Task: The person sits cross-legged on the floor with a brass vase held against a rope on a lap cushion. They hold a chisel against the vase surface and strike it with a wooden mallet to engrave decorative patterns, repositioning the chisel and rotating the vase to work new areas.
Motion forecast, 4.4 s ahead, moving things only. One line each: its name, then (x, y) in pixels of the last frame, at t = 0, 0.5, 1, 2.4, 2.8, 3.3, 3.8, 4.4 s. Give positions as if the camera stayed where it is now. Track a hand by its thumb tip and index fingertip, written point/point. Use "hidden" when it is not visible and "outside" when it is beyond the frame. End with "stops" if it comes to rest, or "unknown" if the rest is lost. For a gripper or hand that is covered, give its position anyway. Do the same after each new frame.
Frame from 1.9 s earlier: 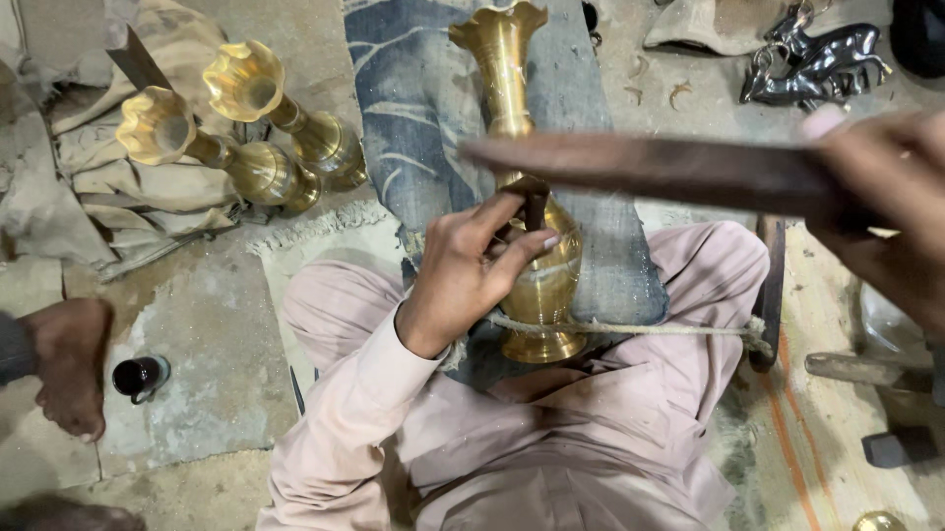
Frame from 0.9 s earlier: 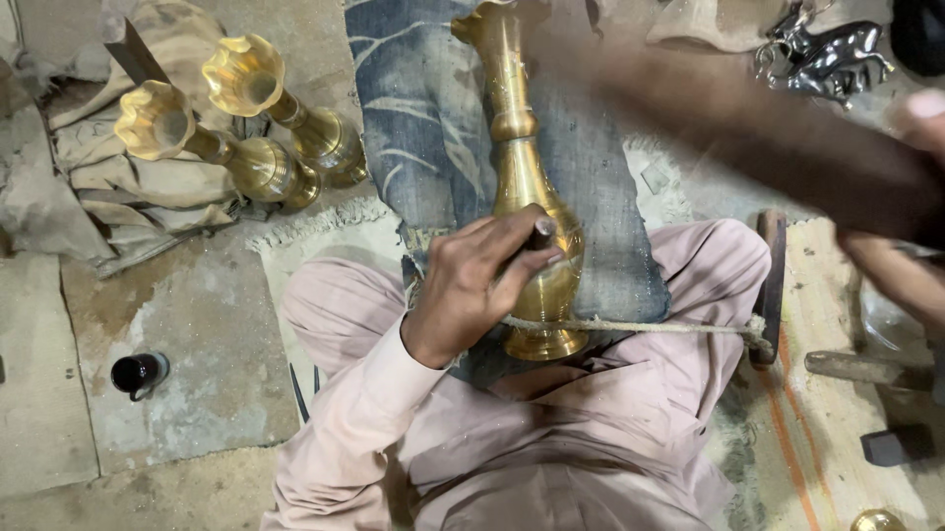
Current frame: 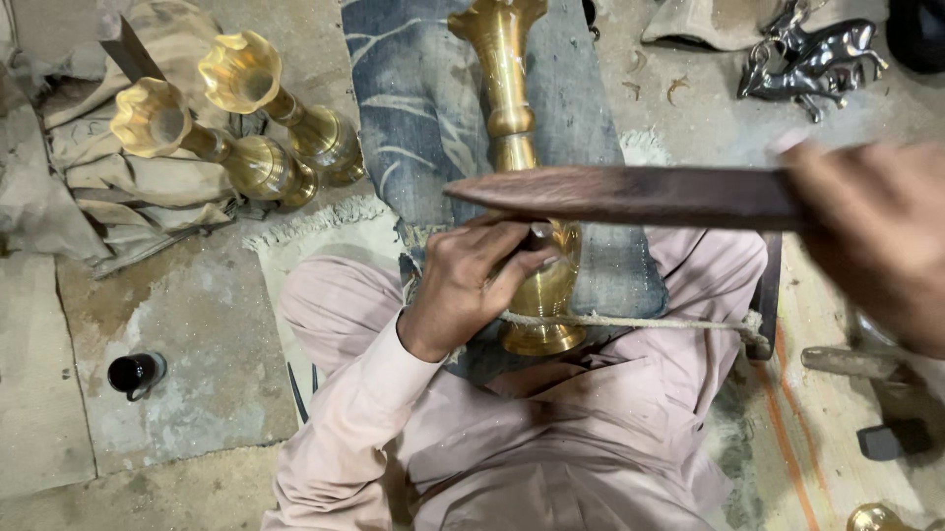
wooden mallet stick: (657, 196) (696, 200) (868, 99) (710, 187) (658, 218) (618, 162) (556, 160) (600, 186)
small metal chisel: (537, 235) (542, 237) (541, 235) (549, 246) (527, 250) (501, 255) (499, 257) hidden
left hand: (547, 254)/(539, 226) (544, 258)/(540, 223) (544, 259)/(539, 217) (545, 271)/(548, 238) (544, 273)/(540, 250) (527, 257)/(512, 238) (523, 258)/(509, 248) (515, 261)/(498, 259)
right hand: (803, 204)/(795, 149) (792, 208)/(774, 165) (804, 221)/(815, 161) (775, 245)/(799, 187) (802, 225)/(782, 149) (790, 165)/(715, 109) (757, 157)/(666, 102) (735, 153)/(638, 101)

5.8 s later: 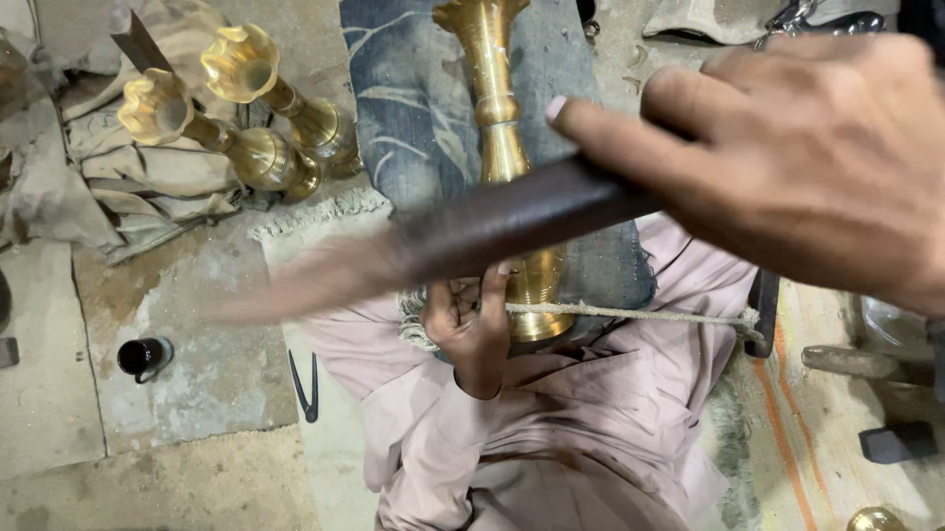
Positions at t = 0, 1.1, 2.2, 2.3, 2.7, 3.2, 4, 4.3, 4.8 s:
wooden mallet stick: (480, 229) (499, 200) (568, 256) (519, 271) (518, 277) (562, 273) (630, 237) (589, 228) (579, 213)
brass vase: (508, 162) (508, 162) (508, 162) (508, 162) (508, 162) (508, 162) (505, 172) (508, 160) (501, 141)
left hand: (497, 265)/(472, 250) (497, 271)/(479, 274) (484, 322)/(448, 305) (496, 321)/(485, 294) (502, 312)/(483, 295) (504, 337)/(486, 319) (489, 342)/(487, 325) (481, 314)/(482, 298) (486, 298)/(484, 281)
right hand: (645, 164)/(570, 111) (675, 152)/(590, 118) (720, 187)/(627, 142) (731, 196)/(646, 133) (657, 192)/(587, 171) (711, 179)/(625, 168) (605, 345)/(597, 296) (579, 342)/(568, 282) (577, 327)/(572, 271)

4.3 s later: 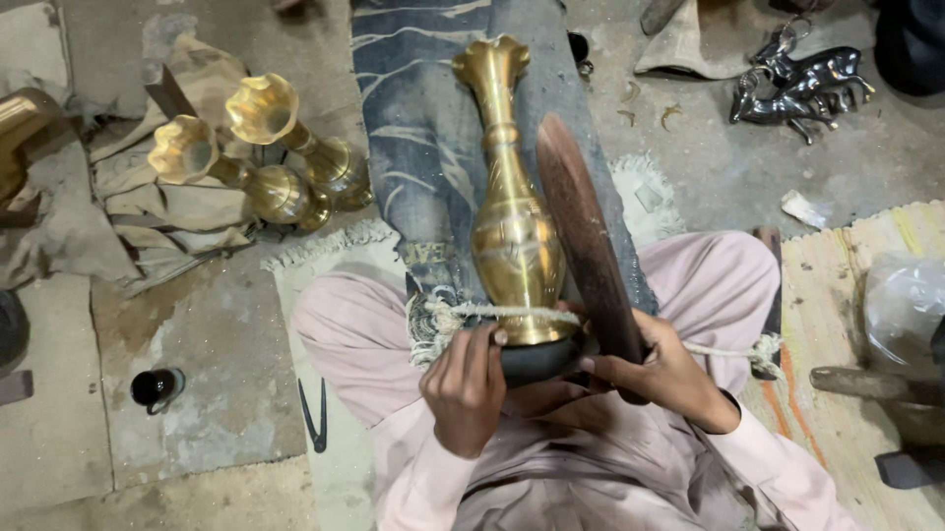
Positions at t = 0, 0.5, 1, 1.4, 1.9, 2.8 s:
wooden mallet stick: (591, 254) (581, 239) (636, 218) (737, 156) (699, 173) (615, 211)
small metal chisel: hidden hidden (443, 311) (495, 229) (519, 219) (493, 259)
brass vase: (511, 192) (504, 174) stops
knotted white rope: (573, 319) (573, 319) (575, 298) (588, 300) (595, 304) (595, 304)
left hand: (488, 340)/(488, 324) (492, 325)/(490, 307) (471, 316)/(454, 294) (517, 245)/(498, 205) (536, 242)/(528, 192) (521, 246)/(509, 231)
right hand: (586, 367)/(573, 307) (583, 351)/(576, 296) (639, 336)/(635, 302) (716, 337)/(717, 274) (759, 290)/(785, 192) (777, 231)/(704, 167)

